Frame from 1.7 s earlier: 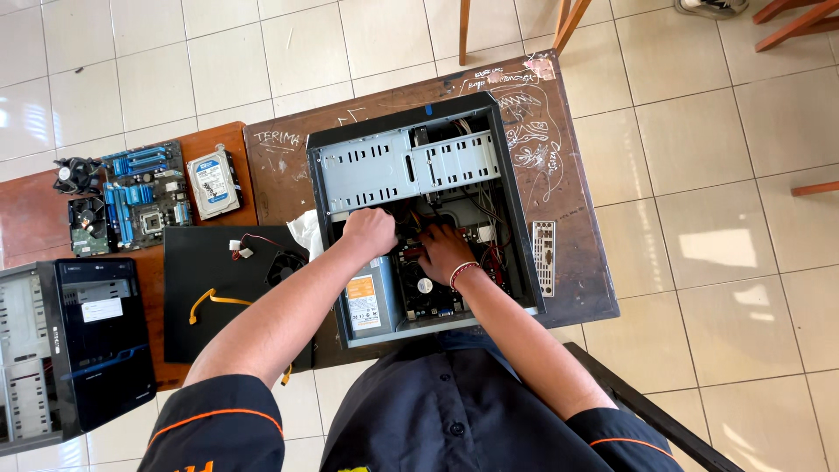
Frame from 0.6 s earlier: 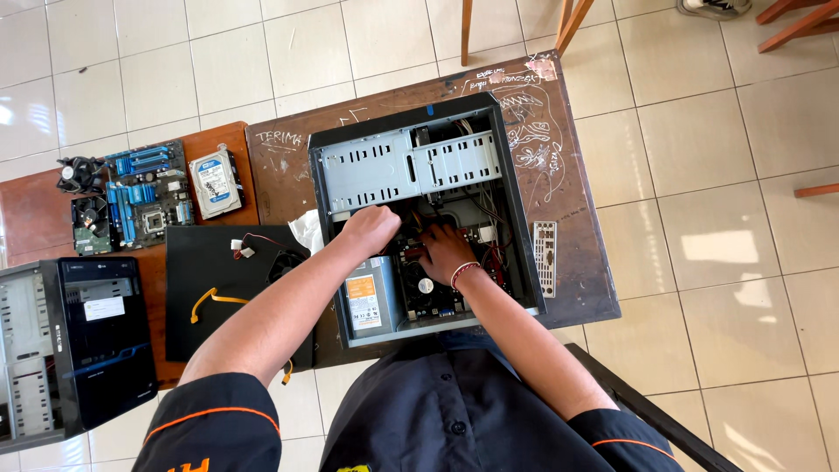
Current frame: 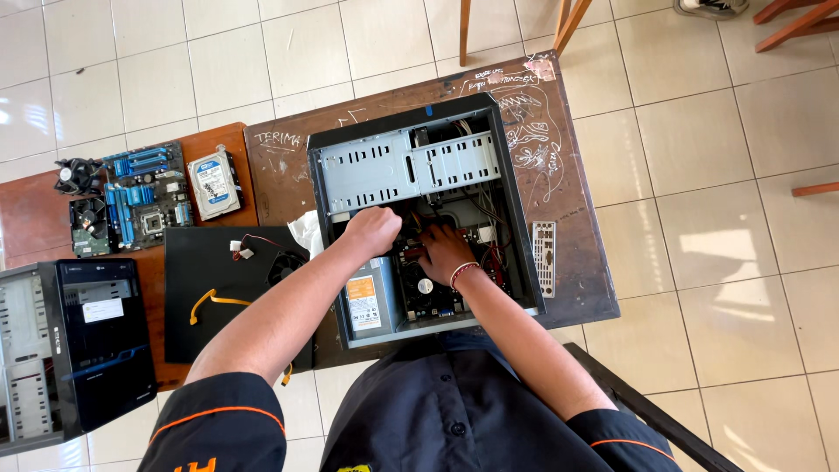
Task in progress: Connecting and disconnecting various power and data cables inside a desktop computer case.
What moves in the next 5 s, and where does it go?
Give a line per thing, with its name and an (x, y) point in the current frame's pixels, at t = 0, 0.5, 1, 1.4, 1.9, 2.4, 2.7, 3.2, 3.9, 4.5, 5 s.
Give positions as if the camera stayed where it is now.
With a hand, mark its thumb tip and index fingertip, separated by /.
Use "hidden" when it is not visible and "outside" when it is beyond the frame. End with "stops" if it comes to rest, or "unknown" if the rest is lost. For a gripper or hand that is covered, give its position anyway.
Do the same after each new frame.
right hand: (425, 256)/(423, 242) (425, 256)/(423, 241) (425, 256)/(423, 242) (425, 259)/(421, 242) (427, 262)/(423, 246) (428, 263)/(421, 245) (428, 263)/(422, 246) (427, 262)/(423, 243) (408, 279)/(399, 256) (411, 290)/(398, 254) (412, 291)/(398, 255)

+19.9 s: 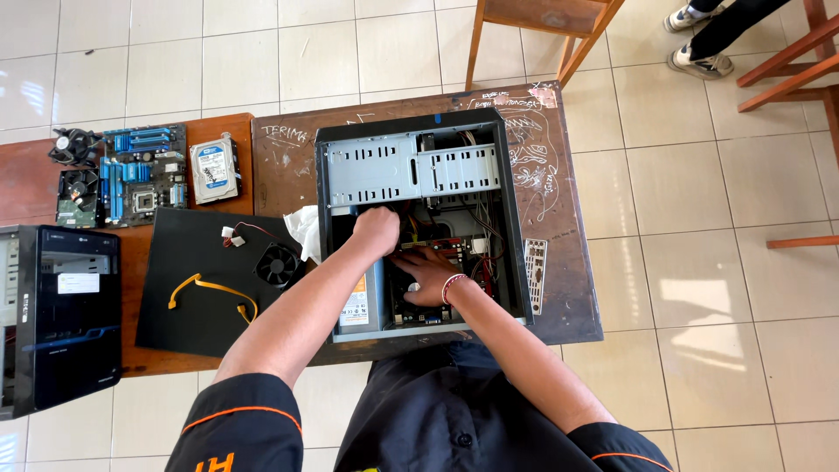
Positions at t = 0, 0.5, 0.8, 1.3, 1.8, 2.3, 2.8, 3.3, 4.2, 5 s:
right hand: (406, 296)/(394, 261) (406, 296)/(393, 261) (406, 295)/(392, 260) (405, 295)/(393, 261) (405, 295)/(392, 260) (406, 295)/(393, 261) (406, 295)/(392, 260) (405, 283)/(405, 249) (409, 272)/(408, 248) (409, 273)/(407, 248)

